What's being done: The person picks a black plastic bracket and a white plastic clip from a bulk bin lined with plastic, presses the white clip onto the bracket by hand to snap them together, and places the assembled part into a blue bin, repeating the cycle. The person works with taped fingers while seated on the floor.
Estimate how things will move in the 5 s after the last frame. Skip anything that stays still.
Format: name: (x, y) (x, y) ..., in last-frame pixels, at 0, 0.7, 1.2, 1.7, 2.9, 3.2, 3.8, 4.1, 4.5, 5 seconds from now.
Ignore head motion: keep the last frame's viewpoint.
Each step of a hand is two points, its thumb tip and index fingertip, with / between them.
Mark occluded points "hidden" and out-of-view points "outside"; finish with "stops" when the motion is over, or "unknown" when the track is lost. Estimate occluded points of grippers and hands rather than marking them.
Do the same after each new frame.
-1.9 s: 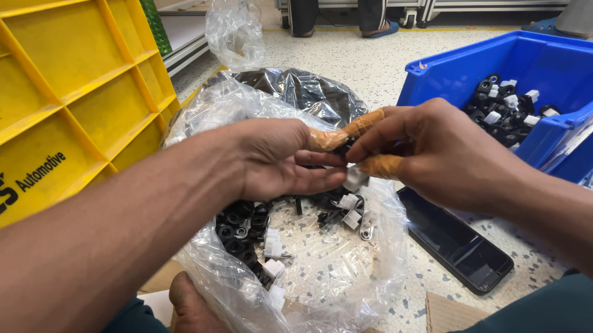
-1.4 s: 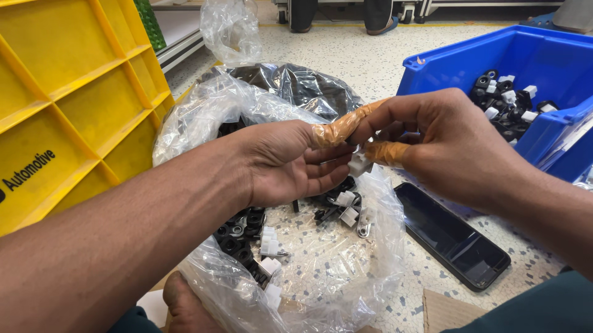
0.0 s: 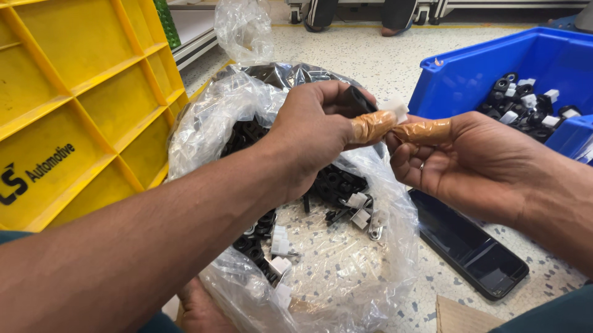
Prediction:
black plastic bracket: (358, 102) (367, 92) (382, 87) (384, 116) (380, 111) (380, 112) (389, 126) (390, 125) (385, 117) (393, 135)
white plastic clip with metal tab: (394, 109) (399, 100) (401, 104) (401, 100) (399, 98) (397, 100) (398, 100) (397, 94) (391, 90) (405, 118)
left hand: (372, 127)/(377, 109) (371, 118)/(372, 103) (378, 115)/(376, 101) (378, 97)/(384, 123) (374, 98)/(386, 122) (378, 94)/(393, 129) (383, 116)/(391, 121) (390, 112)/(393, 116) (374, 102)/(385, 94) (392, 114)/(394, 125)
right hand: (418, 125)/(403, 132) (413, 115)/(405, 99) (416, 111)/(399, 107) (412, 114)/(408, 97) (409, 114)/(400, 90) (407, 115)/(404, 89) (422, 114)/(410, 96) (405, 104)/(407, 92) (416, 95)/(409, 84) (421, 103)/(403, 104)

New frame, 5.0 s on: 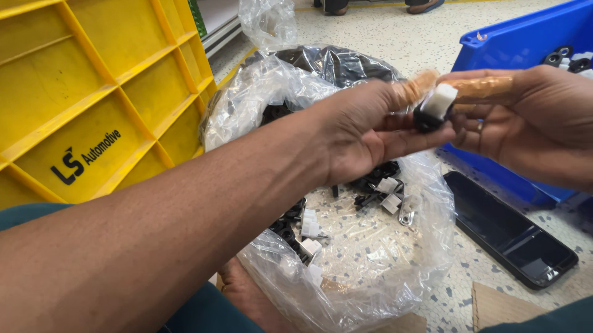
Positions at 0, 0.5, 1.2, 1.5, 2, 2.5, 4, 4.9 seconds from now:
black plastic bracket: (428, 117) (435, 113) (453, 134) (455, 154) (411, 101) (428, 125) hidden hidden
white plastic clip with metal tab: (441, 99) (437, 93) (461, 113) (465, 133) (421, 85) (399, 101) hidden hidden
left hand: (428, 94)/(429, 107) (424, 82)/(439, 93) (445, 96)/(455, 108) (445, 118)/(447, 128) (411, 66)/(416, 100) (420, 112)/(427, 123) (330, 93)/(323, 91) (323, 176)/(323, 162)
right hand: (460, 82)/(439, 85) (453, 79)/(431, 80) (465, 78)/(434, 83) (449, 90)/(416, 95) (450, 96)/(431, 110) (439, 93)/(418, 114) (512, 45)/(488, 49) (386, 208)/(378, 194)

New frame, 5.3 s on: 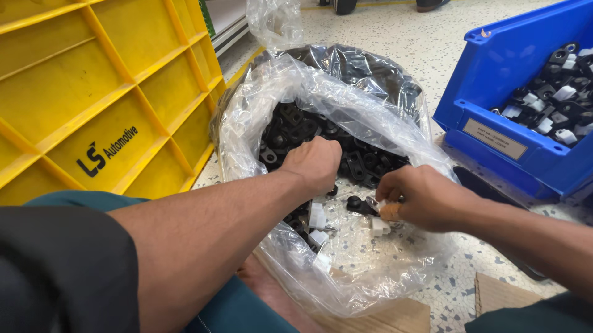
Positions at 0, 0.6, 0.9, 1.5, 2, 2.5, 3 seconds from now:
black plastic bracket: (331, 190) (393, 71) (408, 79) (420, 81) (447, 78) (437, 101) (428, 99)
white plastic clip with metal tab: (415, 153) (456, 76) (450, 86) (446, 77) (447, 76) (447, 75) (433, 71)
left hand: (322, 173)/(325, 166) (408, 85)/(409, 83) (417, 110)/(427, 90) (415, 92)/(424, 83) (432, 89)/(444, 69) (423, 92)/(429, 99) (408, 81)/(426, 68)
right hand: (380, 211)/(380, 197) (479, 87)/(461, 70) (460, 100)/(448, 80) (464, 91)/(449, 72) (468, 90)/(440, 90) (459, 89)/(453, 69) (469, 88)/(448, 83)

